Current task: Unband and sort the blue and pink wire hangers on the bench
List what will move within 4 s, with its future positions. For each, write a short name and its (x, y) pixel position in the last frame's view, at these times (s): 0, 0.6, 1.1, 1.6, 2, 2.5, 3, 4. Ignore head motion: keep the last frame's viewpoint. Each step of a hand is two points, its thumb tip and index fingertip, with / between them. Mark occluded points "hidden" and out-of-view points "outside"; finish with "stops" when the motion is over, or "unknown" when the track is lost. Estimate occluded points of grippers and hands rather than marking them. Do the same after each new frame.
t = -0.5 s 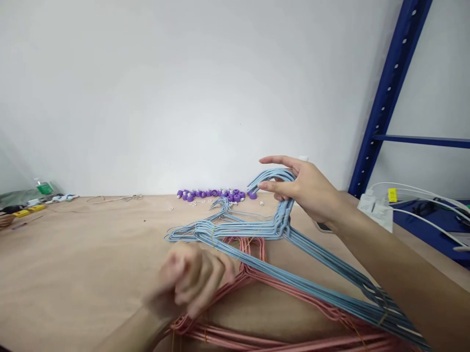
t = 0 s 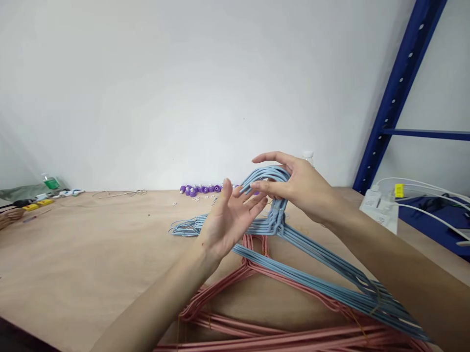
bundle of blue wire hangers: (279, 244) (278, 241) (283, 236) (284, 246) (284, 243) (286, 233) (278, 270) (264, 274)
bundle of pink wire hangers: (253, 295) (253, 295) (253, 295) (253, 295) (253, 295) (253, 295) (253, 295) (256, 281)
bundle of blue wire hangers: (202, 223) (202, 223) (202, 223) (202, 223) (202, 223) (202, 223) (202, 223) (229, 217)
yellow rubber band: hidden hidden hidden hidden hidden (272, 216) (262, 237) (266, 238)
left hand: (226, 174)/(251, 175) (278, 208)/(296, 184) (303, 250)/(330, 253) (282, 236)/(287, 204) (276, 223)/(283, 220) (268, 244)/(284, 226) (217, 270)/(233, 265) (220, 213)/(217, 210)
right hand: (249, 184)/(249, 164) (263, 214)/(273, 167) (295, 247)/(278, 235) (314, 239)/(300, 239) (317, 243)/(302, 244) (322, 252)/(292, 238) (300, 268)/(290, 261) (291, 265)/(288, 257)

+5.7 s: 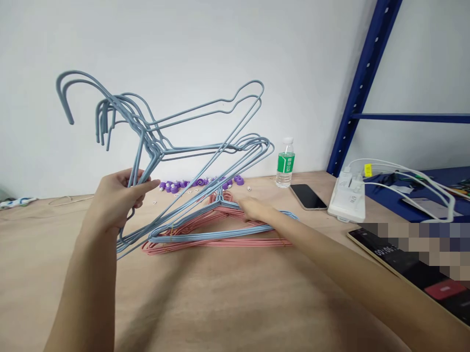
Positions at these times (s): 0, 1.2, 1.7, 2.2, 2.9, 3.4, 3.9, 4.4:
bundle of blue wire hangers: (220, 217) (230, 220) stops
bundle of pink wire hangers: (217, 228) (227, 227) stops
bundle of blue wire hangers: (173, 161) (245, 260) (262, 290) (282, 301) (288, 293) (285, 288) (287, 294) (292, 293)
left hand: (164, 181)/(147, 186) (232, 272)/(226, 261) (265, 319)/(259, 295) (317, 325)/(273, 269) (236, 316)/(244, 294) (216, 306)/(211, 305) (211, 331)/(227, 288) (216, 292)/(228, 280)
right hand: (243, 222)/(230, 206) (399, 225)/(409, 194) (308, 299)/(293, 262) (272, 314)/(253, 293) (264, 269)/(264, 281) (301, 246)/(274, 248) (295, 231)/(279, 252) (305, 238)/(324, 276)

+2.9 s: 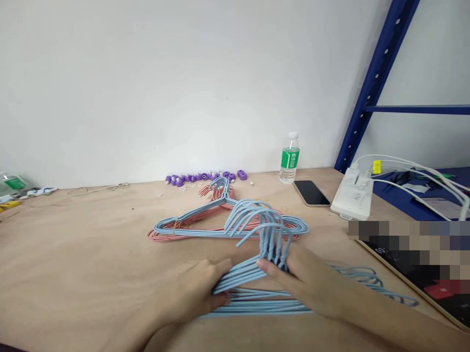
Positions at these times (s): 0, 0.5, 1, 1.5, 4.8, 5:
bundle of blue wire hangers: (272, 277) (270, 274) (272, 276) (276, 275) (198, 179) (198, 180)
left hand: (229, 298)/(238, 280) (212, 289)/(208, 287) (206, 310)/(223, 274) (212, 276)/(224, 267) (217, 166)/(208, 171) (219, 169)/(210, 172)
right hand: (255, 257)/(256, 268) (291, 237)/(267, 239) (287, 224)/(272, 243) (296, 230)/(312, 265) (279, 185)/(282, 183) (280, 182)/(282, 179)

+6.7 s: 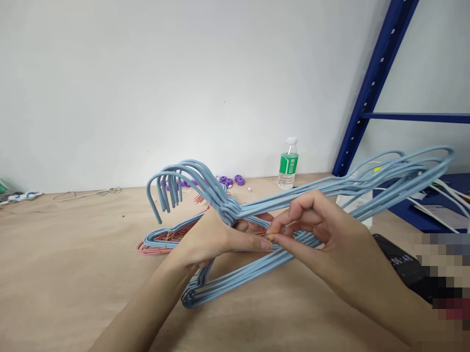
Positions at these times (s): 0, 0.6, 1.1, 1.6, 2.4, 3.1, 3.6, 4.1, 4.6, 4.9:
bundle of blue wire hangers: (253, 223) (254, 223) (244, 217) (225, 215) (246, 223) (270, 235) (273, 242) (269, 242) (252, 249) (260, 245)
yellow rubber band: (268, 238) (270, 232) (258, 228) (275, 216) hidden hidden hidden hidden (300, 177) (316, 194)
left hand: (274, 246)/(278, 226) (273, 234)/(267, 237) (252, 213)/(240, 220) (246, 210)/(240, 202) (248, 221)/(222, 223) (266, 231)/(250, 235) unknown
right hand: (273, 229)/(292, 229) (275, 229)/(290, 226) (266, 240)/(278, 245) (322, 323)/(275, 227) (373, 141)/(318, 137) (402, 149)/(421, 133) (352, 165)/(361, 161) (333, 173)/(345, 178) (311, 177)/(305, 170) (323, 166)/(328, 161)

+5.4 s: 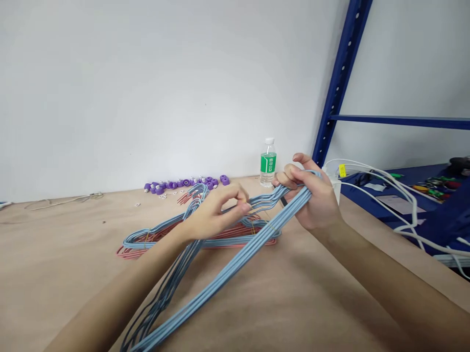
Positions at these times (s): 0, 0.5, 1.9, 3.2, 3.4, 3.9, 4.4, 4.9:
bundle of blue wire hangers: (217, 240) (223, 250) (146, 187) (180, 218) (184, 216) (181, 222) (181, 222) (174, 223)
yellow rubber band: (268, 210) (276, 215) (178, 141) hidden hidden hidden hidden hidden
yellow rubber band: hidden hidden (241, 207) (206, 198) (209, 199) (205, 201) (203, 213) (206, 203)
left hand: (246, 210)/(241, 216) (187, 248)/(171, 224) (165, 175)/(159, 179) (209, 202)/(204, 205) (207, 199)/(206, 209) (216, 206)/(206, 216) (183, 184)/(184, 183) (215, 208)/(200, 213)
right hand: (288, 169)/(296, 162) (298, 169)/(310, 166) (241, 203)/(243, 205) (199, 195)/(213, 192) (202, 193)/(216, 188) (201, 194)/(212, 190) (211, 211)/(203, 218) (209, 200)/(214, 203)

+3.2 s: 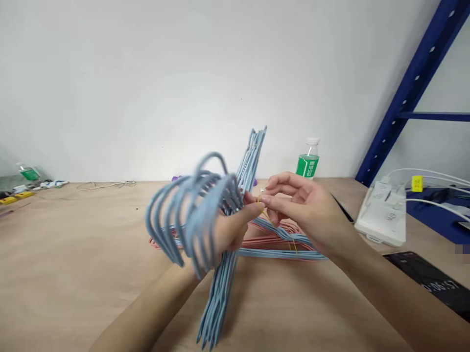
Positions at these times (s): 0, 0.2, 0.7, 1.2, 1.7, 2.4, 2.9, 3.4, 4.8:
bundle of blue wire hangers: (228, 220) (238, 219) (233, 225) (230, 225) (227, 226) (226, 228) (217, 223) (224, 228) (221, 209)
yellow rubber band: (261, 201) (268, 204) (261, 205) (257, 219) (266, 209) (257, 209) (254, 215) (281, 244) (292, 259)
left hand: (263, 206)/(254, 209) (266, 204)/(263, 215) (275, 213)/(263, 223) (231, 183)/(239, 182) (282, 217)/(255, 218) (260, 216)/(251, 227) (235, 195)/(226, 207) (274, 209)/(249, 227) (207, 170)/(223, 233)
right hand: (258, 197)/(269, 195) (260, 195)/(274, 191) (261, 198)/(268, 193) (265, 217)/(258, 224) (270, 205)/(279, 210) (255, 217)/(251, 207) (266, 209)/(262, 207) (265, 291)/(232, 256) (277, 272)/(263, 259)

